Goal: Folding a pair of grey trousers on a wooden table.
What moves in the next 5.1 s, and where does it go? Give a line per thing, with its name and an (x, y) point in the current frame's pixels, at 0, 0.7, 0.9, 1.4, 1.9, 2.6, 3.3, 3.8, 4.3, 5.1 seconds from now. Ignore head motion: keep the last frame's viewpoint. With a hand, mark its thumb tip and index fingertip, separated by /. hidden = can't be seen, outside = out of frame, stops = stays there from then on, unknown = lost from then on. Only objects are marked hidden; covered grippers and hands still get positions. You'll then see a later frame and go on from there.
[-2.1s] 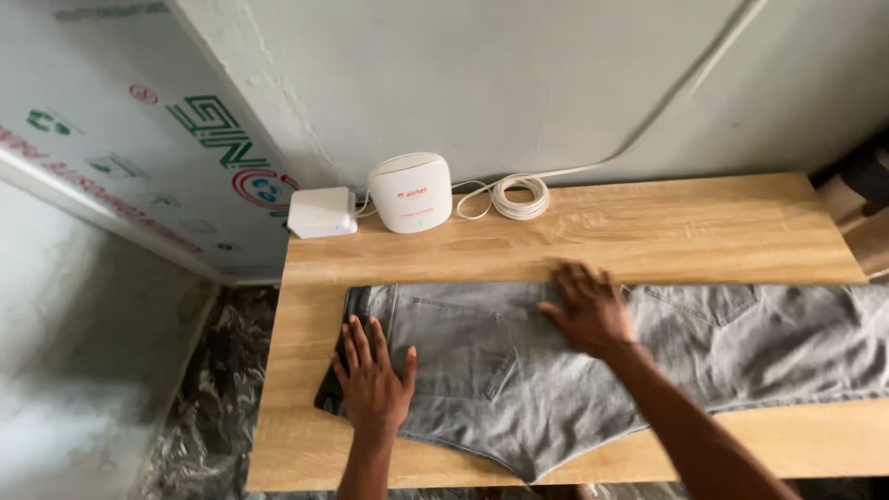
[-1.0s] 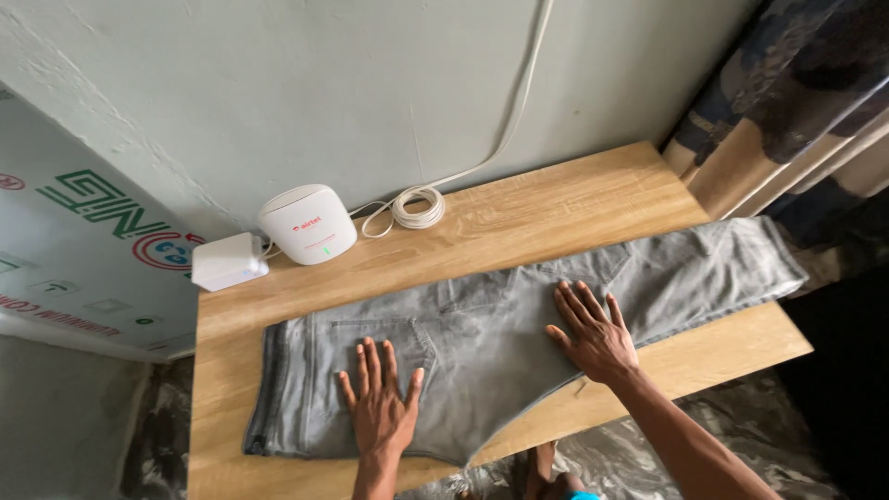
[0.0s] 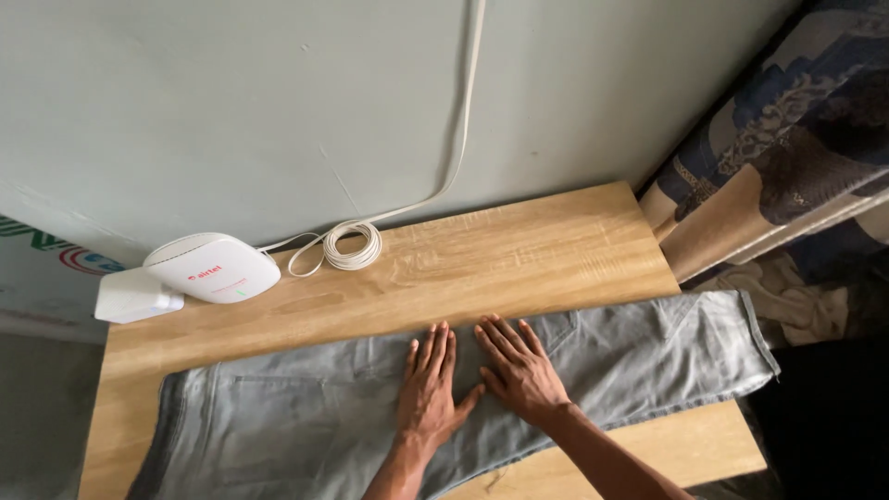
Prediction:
grey trousers: (458, 396) (458, 396) (458, 396) (461, 398) (419, 416) (363, 426) (400, 432) (404, 429) stops
left hand: (485, 387)/(450, 330) (486, 372)/(454, 327) (485, 371)/(452, 326) (414, 425)/(384, 383) (359, 452)/(328, 408) (360, 434)/(330, 399) (602, 415)/(573, 364) (644, 394)/(596, 347) (671, 399)/(615, 352) (665, 385)/(655, 356)
right hand: (483, 372)/(481, 327) (606, 351)/(611, 306) (621, 343)/(648, 301) (550, 414)/(562, 365) (506, 427)/(518, 378) (549, 448)/(552, 419) (724, 386)/(743, 372) (684, 376)/(686, 377) (690, 383)/(687, 373) (690, 367)/(685, 363)

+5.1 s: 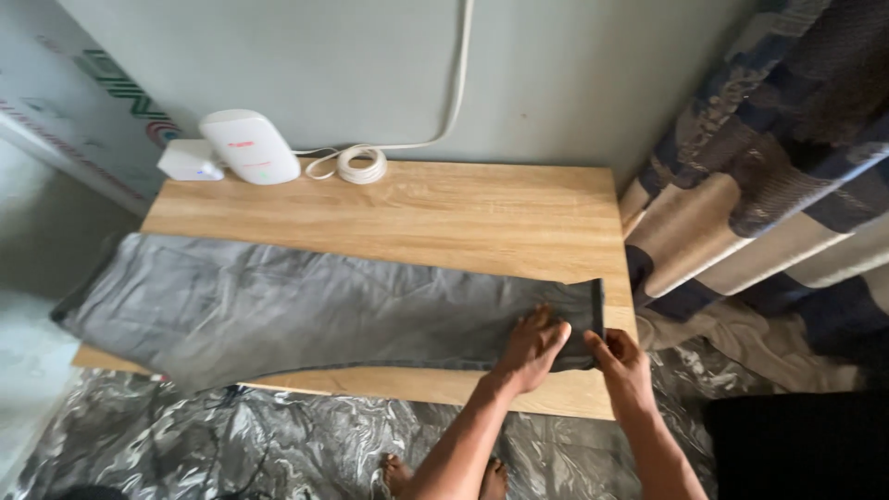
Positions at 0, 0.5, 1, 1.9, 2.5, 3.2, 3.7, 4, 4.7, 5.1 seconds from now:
grey trousers: (333, 312) (344, 311) (326, 308) (370, 316) (354, 315) (300, 185) (350, 305) (349, 308) (368, 313) (367, 302)
left hand: (559, 342)/(564, 322) (491, 343)/(488, 322) (503, 336)/(492, 305) (221, 270)/(226, 231) (203, 270)/(219, 244) (118, 204)/(118, 181) (161, 355)/(177, 332) (223, 316)/(224, 302) (332, 324)/(324, 298) (380, 293)/(366, 266)
right hand: (589, 336)/(590, 336) (600, 317)/(600, 322) (598, 316)/(601, 310) (568, 300)/(567, 268) (543, 305)/(551, 285) (577, 222)/(581, 209) (556, 376)/(557, 349) (500, 347)/(507, 331) (436, 302)/(432, 294) (399, 248)/(393, 236)

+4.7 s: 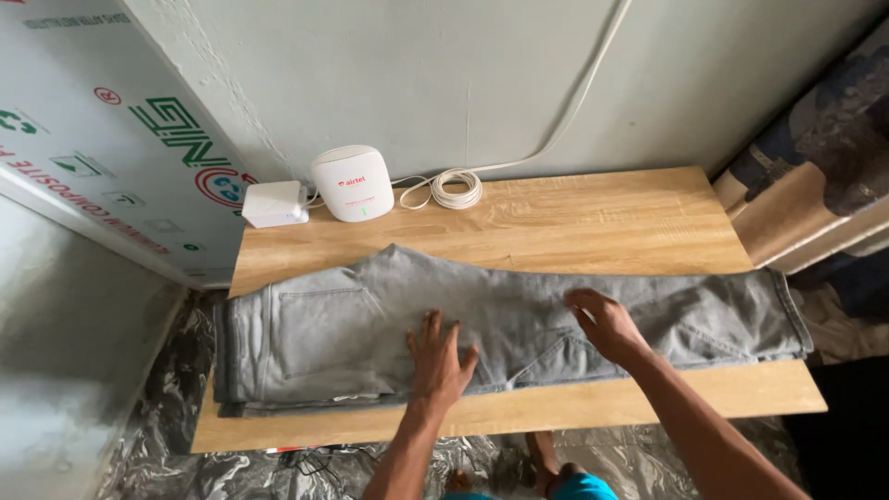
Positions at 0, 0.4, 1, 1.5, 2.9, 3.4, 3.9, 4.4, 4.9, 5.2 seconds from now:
grey trousers: (517, 331) (508, 319) (504, 314) (506, 322) (505, 324) (505, 327) (495, 308) (495, 308) (482, 312) (485, 312)
left hand: (475, 348)/(455, 323) (519, 308)/(496, 283) (521, 307)/(492, 279) (519, 307)/(497, 271) (505, 294)/(494, 264) (508, 294)/(495, 266) (468, 283)/(420, 250) (244, 320)/(222, 321) (241, 361)/(239, 372) (234, 352)/(236, 364)
right hand: (575, 309)/(568, 301) (516, 259)/(506, 248) (509, 253)/(509, 250) (513, 271)/(513, 266) (524, 274)/(523, 283) (533, 275)/(526, 279) (569, 234)/(561, 230) (428, 309)/(421, 296) (384, 375)/(366, 345) (391, 368)/(373, 346)

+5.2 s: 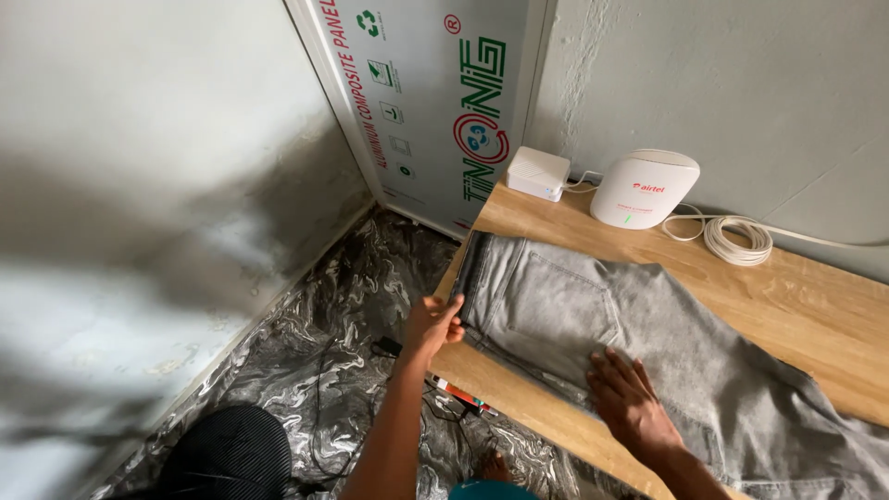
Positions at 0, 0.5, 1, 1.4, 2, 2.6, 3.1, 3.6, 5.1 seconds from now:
grey trousers: (743, 417) (756, 417) (751, 424) (746, 412) (729, 379) (729, 379) (729, 379) (729, 379) (788, 442)
left hand: (459, 297)/(448, 306) (458, 309)/(454, 312) (458, 314)/(444, 308) (512, 292)/(496, 260) (529, 297)/(508, 257) (527, 302)/(509, 259) (541, 286)/(517, 246) (540, 296)/(514, 249) (647, 370)/(632, 323)
right hand: (595, 402)/(588, 370) (615, 393)/(605, 371) (602, 411)/(587, 387) (602, 410)/(588, 384) (524, 298)/(529, 264) (521, 289)/(524, 250) (524, 296)/(529, 254) (593, 311)/(616, 277) outside

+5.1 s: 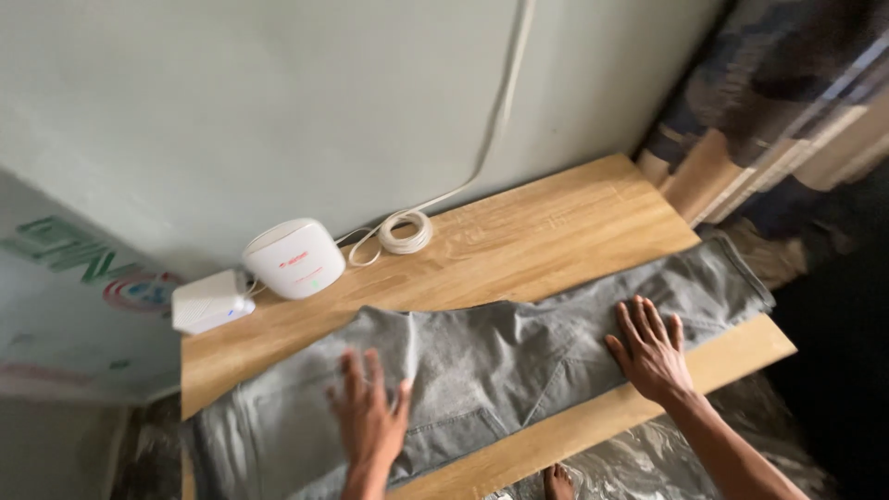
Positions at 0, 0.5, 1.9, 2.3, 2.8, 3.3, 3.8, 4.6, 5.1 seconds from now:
grey trousers: (493, 372) (496, 372) (438, 372) (426, 376) (442, 378) (462, 381) (456, 379) (461, 376) (470, 369)
left hand: (405, 381)/(368, 352) (416, 372)/(377, 347) (373, 387)/(332, 365) (374, 389)/(334, 363) (374, 391)/(335, 364) (386, 361)/(351, 338) (392, 360)/(357, 330) (379, 364)/(341, 334) (573, 340)/(539, 306)
right hand: (610, 342)/(622, 306) (617, 347)/(634, 307) (350, 340)/(369, 322) (350, 313)/(378, 313) (403, 334)/(428, 317) (501, 321)/(516, 315) (583, 293)/(594, 292) (639, 266)/(656, 258) (609, 330)/(603, 291)

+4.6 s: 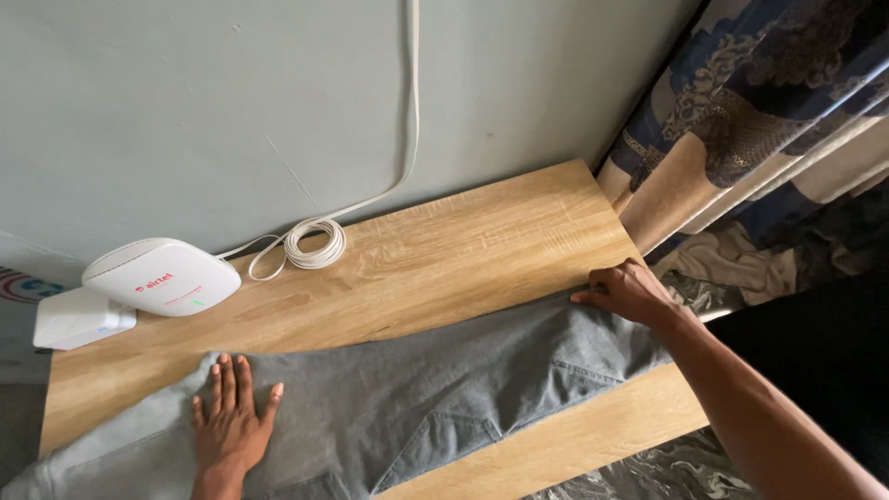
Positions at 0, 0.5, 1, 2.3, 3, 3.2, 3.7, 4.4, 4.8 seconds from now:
grey trousers: (354, 417) (369, 407) (369, 407) (369, 407) (366, 396) (370, 396) (371, 395) (378, 400) (378, 400)
left hand: (278, 390)/(240, 354) (481, 386)/(448, 344) (489, 390)/(446, 343) (501, 394)/(450, 341) (494, 392)/(448, 338) (493, 390)/(447, 337) (497, 389)/(450, 337) (494, 388)/(447, 336) (501, 391)/(449, 340)
right hand: (575, 300)/(598, 290) (525, 376)/(525, 330) (581, 342)/(586, 294) (523, 349)/(523, 305) (628, 277)/(625, 274) (631, 273)/(632, 279) (625, 272)/(635, 273) (595, 311)/(604, 266) (573, 313)/(593, 270)

